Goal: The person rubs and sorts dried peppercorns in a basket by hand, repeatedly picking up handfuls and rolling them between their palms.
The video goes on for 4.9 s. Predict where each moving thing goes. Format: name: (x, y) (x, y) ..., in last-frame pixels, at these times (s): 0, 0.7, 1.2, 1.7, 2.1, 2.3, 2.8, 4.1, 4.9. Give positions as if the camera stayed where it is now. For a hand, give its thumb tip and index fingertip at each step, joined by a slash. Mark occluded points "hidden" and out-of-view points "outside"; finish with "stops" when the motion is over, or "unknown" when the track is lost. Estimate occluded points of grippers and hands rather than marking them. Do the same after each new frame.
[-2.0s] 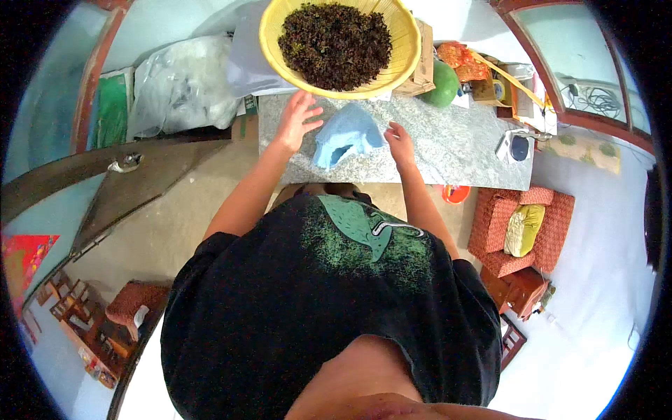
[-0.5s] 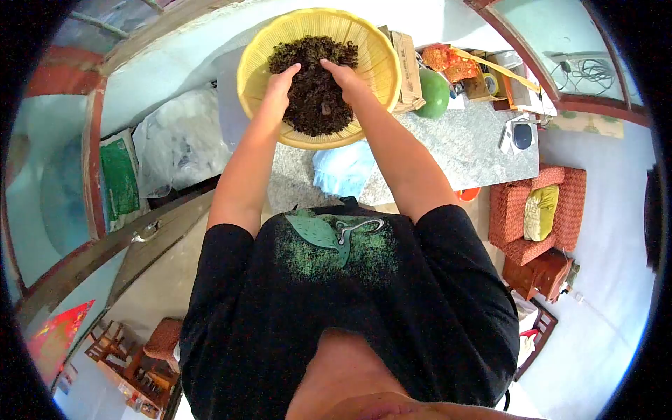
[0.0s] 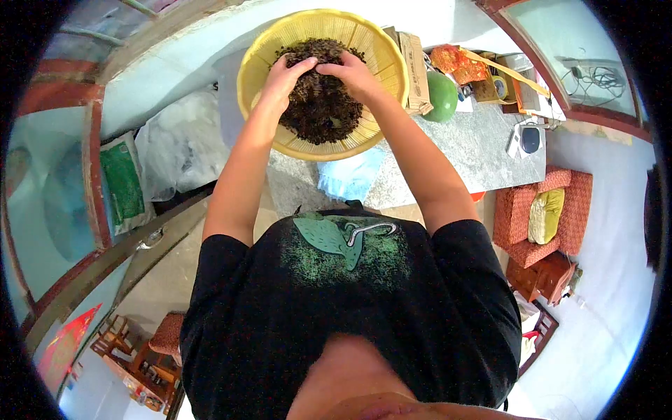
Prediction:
left hand: (312, 58)/(308, 56) (303, 51)/(297, 50) (313, 66)/(300, 51) (282, 89)/(266, 87) (299, 86)/(301, 82) (306, 89)/(287, 76) (298, 76)/(285, 48) (298, 62)/(295, 51) (287, 71)/(260, 54)
right hand: (319, 66)/(319, 55) (318, 55)/(329, 47) (325, 69)/(327, 45) (357, 67)/(358, 63) (337, 76)/(335, 79) (338, 71)/(341, 71) (366, 65)/(356, 56) (357, 80)/(358, 60) (348, 69)/(357, 49)

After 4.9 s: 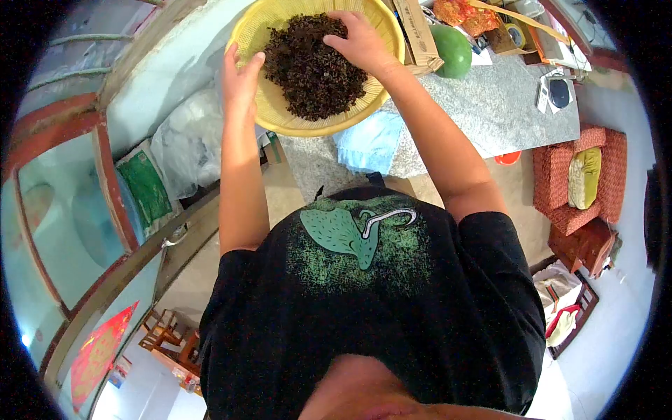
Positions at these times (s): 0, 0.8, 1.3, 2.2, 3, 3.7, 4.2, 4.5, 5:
left hand: (262, 52)/(234, 44) (279, 57)/(269, 53) (291, 64)/(262, 38) (264, 37)/(244, 27) (267, 55)/(263, 44) (293, 87)/(288, 81) (291, 77)/(286, 58) (288, 67)/(281, 44) (292, 58)/(288, 52)
right hand: (327, 35)/(331, 13) (326, 41)/(328, 21) (329, 43)/(319, 10) (329, 18)/outside (320, 106)/(295, 83) (355, 46)/(346, 36) (320, 97)/(316, 98) (348, 55)/(334, 36) (315, 64)/(309, 55)

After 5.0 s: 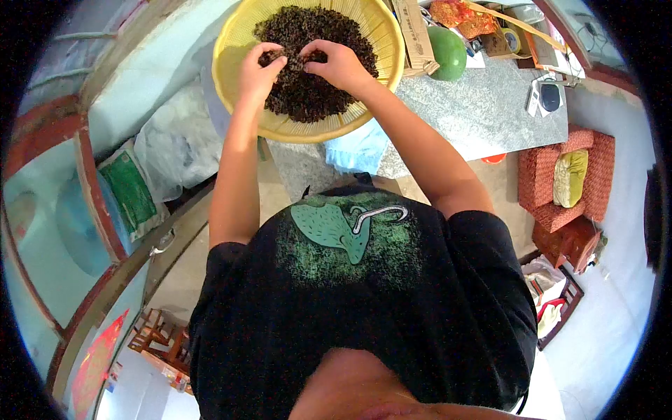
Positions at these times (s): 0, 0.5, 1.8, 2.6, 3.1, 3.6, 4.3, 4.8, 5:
pile of dark dried peppercorns: (312, 62) (304, 56) (316, 46) (297, 39) (307, 59) (300, 59) (308, 63) (304, 59) (302, 63)
left hand: (286, 60)/(281, 53) (261, 47)/(259, 33) (256, 70)/(259, 55) (255, 71)/(246, 55) (292, 86)/(266, 61) (292, 49)/(279, 44) (290, 36)/(274, 34) (261, 31)/(240, 21) (254, 46)/(233, 23)
right hand: (310, 66)/(305, 57) (331, 42)/(321, 27) (355, 17)/(316, 5) outside (334, 66)/(337, 36) (296, 47)/(303, 29) (300, 44)/(314, 23) (323, 11)/outside (339, 27)/outside

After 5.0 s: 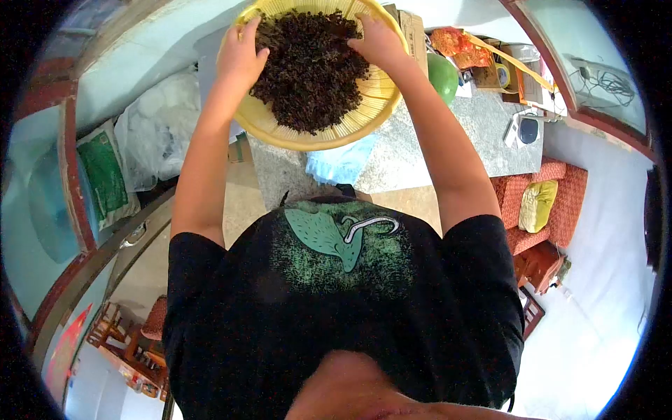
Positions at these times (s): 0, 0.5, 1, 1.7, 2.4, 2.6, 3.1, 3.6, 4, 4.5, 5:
left hand: (266, 43)/(252, 15) (306, 99)/(295, 66) (292, 72)/(293, 57) (272, 114)/(281, 100) (268, 95)/(272, 86) (266, 93)/(266, 83) (304, 75)/(310, 70) (278, 78)/(283, 61) (277, 83)/(264, 48) (300, 60)/(289, 40) (274, 61)/(263, 35)
right hand: (352, 41)/(361, 14) (319, 100)/(322, 70) (354, 56)/(347, 35) (319, 101)/(303, 96) (348, 97)/(335, 93) (369, 68)/(357, 58) (345, 61)/(333, 52) (316, 123)/(282, 104) (318, 58)/(312, 44) (313, 56)/(311, 38) (329, 52)/(333, 23)

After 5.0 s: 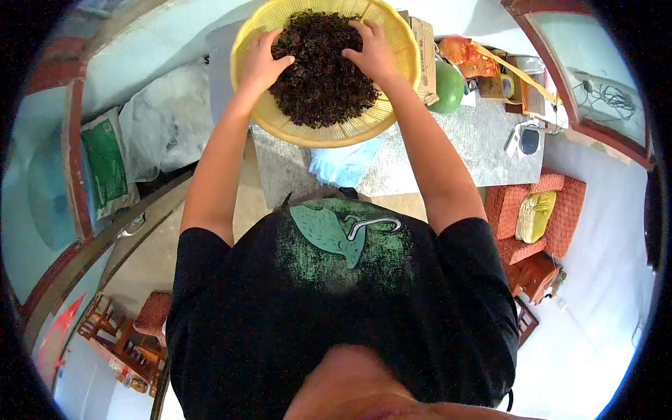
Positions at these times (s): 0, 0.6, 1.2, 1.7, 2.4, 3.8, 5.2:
pile of dark dried peppercorns: (320, 68) (327, 62) (325, 92) (333, 79) (320, 70) (314, 69) (313, 74)
left hand: (288, 58)/(279, 31) (319, 43)/(311, 25) (280, 99)/(278, 84) (303, 110)/(299, 80) (303, 113)/(311, 62) (312, 71)/(309, 51) (313, 61)/(304, 38)
right hand: (342, 52)/(349, 24) (337, 42)/(342, 17) (360, 87)/(358, 70) (365, 92)/(363, 74) (329, 112)/(334, 69) (322, 78)/(344, 51) (327, 69)/(349, 43)

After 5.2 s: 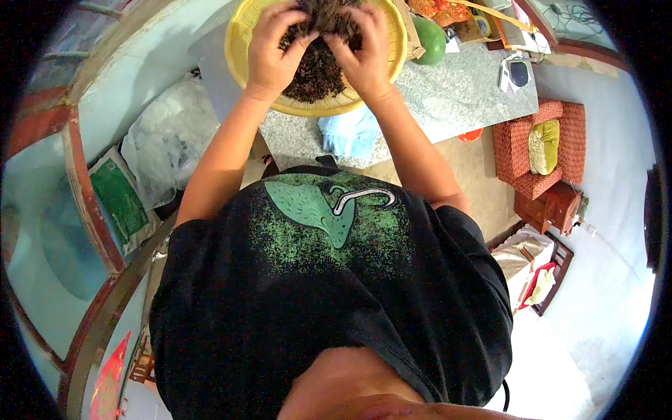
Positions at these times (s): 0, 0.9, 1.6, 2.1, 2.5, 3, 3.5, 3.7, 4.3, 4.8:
pile of dark dried peppercorns: (318, 42) (306, 36) (309, 51) (305, 24) (310, 50) (307, 37) (307, 46) (306, 40) stops
left hand: (315, 31)/(303, 14) (287, 28)/(293, 13) (294, 20)/(278, 4) outside (289, 72)/(289, 25) (291, 33)/(304, 2) (291, 100)/(300, 52) (306, 89)/(310, 56) (290, 44)/(301, 30) (294, 44)/(300, 32)
right hand: (328, 36)/(343, 9) (316, 35)/(315, 6) (319, 15)/(337, 1) outside (332, 59)/(337, 20) (327, 32)/(314, 3) (336, 88)/(327, 44) (320, 87)/(313, 49) (332, 46)/(322, 19) (345, 24)/(340, 7)

